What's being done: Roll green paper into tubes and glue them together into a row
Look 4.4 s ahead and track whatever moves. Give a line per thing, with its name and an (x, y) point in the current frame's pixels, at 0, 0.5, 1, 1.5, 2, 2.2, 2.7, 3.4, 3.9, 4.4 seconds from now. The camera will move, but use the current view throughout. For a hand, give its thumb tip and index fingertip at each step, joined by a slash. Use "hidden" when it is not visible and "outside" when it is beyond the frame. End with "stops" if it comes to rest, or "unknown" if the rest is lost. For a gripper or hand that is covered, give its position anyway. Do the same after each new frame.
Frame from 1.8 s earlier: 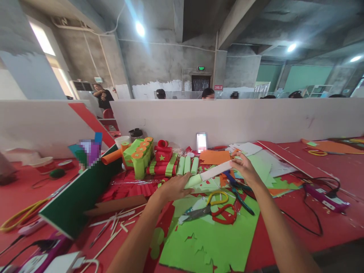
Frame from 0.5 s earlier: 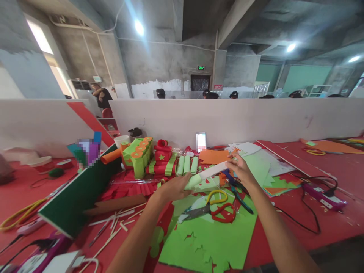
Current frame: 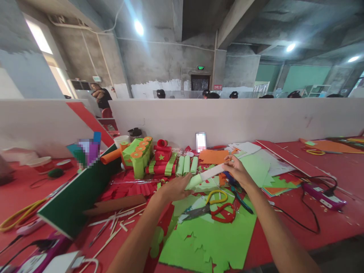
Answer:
large light green paper tube: (194, 181) (195, 181) (195, 182) (197, 183) (197, 183) (197, 183) (197, 178) (204, 175) stops
white tape strip: (213, 171) (208, 175) (205, 178) hidden hidden hidden hidden hidden hidden hidden
left hand: (193, 192)/(193, 181) (194, 192)/(193, 180) (193, 192)/(193, 181) (193, 192)/(195, 182) (194, 192)/(195, 182) (194, 192)/(195, 181) (199, 187)/(197, 178) (206, 190)/(204, 182) stops
right hand: (222, 166)/(226, 160) (211, 173)/(214, 167) (208, 176)/(210, 170) (205, 179)/(207, 173) (204, 179)/(206, 174) (204, 179)/(206, 174) (209, 173)/(208, 168) (206, 173)/(205, 167) stops

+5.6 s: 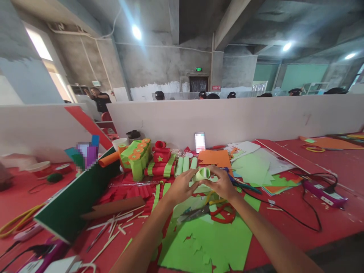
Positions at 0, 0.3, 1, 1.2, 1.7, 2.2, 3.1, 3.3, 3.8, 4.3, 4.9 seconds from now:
large light green paper tube: (203, 175) (201, 177) (201, 174) (203, 174) (209, 167) (205, 169) (202, 173) stops
left hand: (202, 182)/(201, 175) (204, 183)/(202, 179) (203, 180)/(200, 175) (203, 179)/(201, 176) (208, 188)/(212, 178) (214, 197)/(220, 197) (199, 180)/(198, 168) (203, 183)/(202, 169) (201, 183)/(202, 173) stops
right hand: (201, 182)/(201, 173) (201, 180)/(200, 169) (204, 173)/(201, 168) (204, 173)/(202, 169) (205, 170)/(208, 166) (201, 173)/(206, 169) (202, 179)/(201, 171) (201, 182)/(199, 172) stops

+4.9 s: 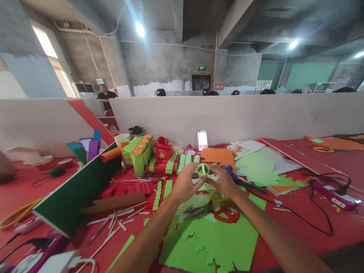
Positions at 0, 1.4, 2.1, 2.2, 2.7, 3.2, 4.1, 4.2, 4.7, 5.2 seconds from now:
large light green paper tube: (202, 171) (204, 175) (202, 172) (202, 172) (201, 176) (201, 177) (209, 163) (210, 162) stops
left hand: (205, 177)/(205, 170) (207, 180)/(207, 173) (207, 178)/(205, 172) (208, 179)/(205, 172) (203, 168)/(202, 164) (202, 168)/(201, 169) (209, 181)/(208, 164) stops
right hand: (204, 178)/(202, 171) (204, 179)/(200, 174) (203, 180)/(199, 173) (203, 180)/(200, 174) (203, 179)/(199, 174) (203, 182)/(197, 176) (212, 166)/(208, 164) (212, 166)/(208, 164) (212, 167)/(209, 164) (210, 168)/(208, 162)

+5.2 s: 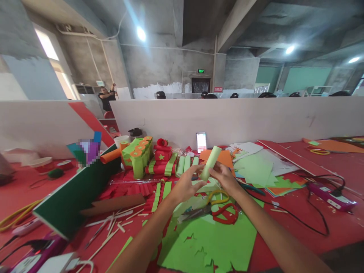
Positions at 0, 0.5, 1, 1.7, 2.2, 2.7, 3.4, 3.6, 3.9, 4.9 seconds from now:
large light green paper tube: (210, 163) (204, 169) (194, 169) (174, 162) (167, 160) (171, 160) (173, 161) (174, 162) (174, 162) (170, 167)
scissors with red and yellow handles: (209, 209) (209, 209) (209, 209) (211, 210) (215, 181) (209, 180) (200, 178) (200, 178) (200, 178) (196, 178)
left hand: (206, 182)/(206, 167) (207, 179)/(206, 169) (201, 172)/(200, 170) (185, 161)/(181, 164) (179, 159)/(173, 161) (179, 158)/(176, 161) (182, 160)/(178, 162) (181, 160)/(179, 161) (181, 159)/(180, 161) (187, 162)/(186, 165)
right hand: (209, 170)/(206, 164) (205, 175)/(202, 167) (207, 171)/(203, 166) (222, 217)/(208, 204) (219, 193)/(211, 178) unknown

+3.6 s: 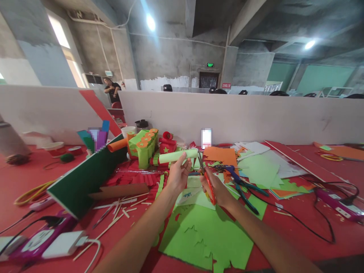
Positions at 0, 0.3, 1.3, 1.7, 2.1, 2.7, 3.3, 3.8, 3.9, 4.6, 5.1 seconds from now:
large light green paper tube: (179, 155) (179, 155) (175, 160) (183, 154) (188, 156) (185, 158) (186, 159) (187, 159) (187, 158) (190, 162) (192, 163)
left hand: (186, 154)/(184, 155) (186, 154)/(185, 155) (192, 157)/(191, 160) (202, 164)/(199, 166) (192, 166)/(190, 152) (190, 166)/(187, 162) (189, 166)/(186, 161) (189, 166)/(186, 161) (190, 167)/(187, 161) (189, 168)/(189, 165) (196, 170)/(193, 165)
right hand: (199, 178)/(199, 178) (200, 179)/(200, 179) (197, 180)/(196, 178) (202, 173)/(201, 174) (201, 177)/(201, 177) (200, 183)/(200, 181) (200, 179)/(200, 181) (201, 180)/(201, 181) (201, 180)/(201, 180) (200, 179)/(202, 180) (204, 171)/(205, 175)

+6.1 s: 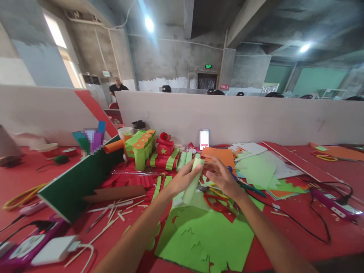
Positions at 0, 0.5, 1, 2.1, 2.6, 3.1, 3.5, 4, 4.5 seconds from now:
large light green paper tube: (193, 180) (199, 188) (197, 187) (217, 162) (216, 164) (209, 173) (205, 187) (197, 197) (199, 196)
small light green paper tube: (197, 156) (197, 156) (197, 156) (197, 156) (197, 156) (197, 156) (199, 162) (200, 163) (203, 162)
left hand: (204, 165)/(207, 168) (205, 167)/(208, 169) (206, 167)/(207, 167) (182, 154)/(182, 157) (190, 164)/(191, 163) (184, 176)/(185, 171) (185, 178)/(188, 170) (184, 166)/(186, 160) (191, 163)/(193, 158)
right hand: (207, 173)/(205, 159) (200, 179)/(201, 164) (200, 180)/(202, 164) (219, 160)/(222, 154) (218, 161)/(218, 156) (211, 168)/(208, 162) (203, 183)/(198, 183) (202, 183)/(196, 180) (208, 168)/(204, 168)

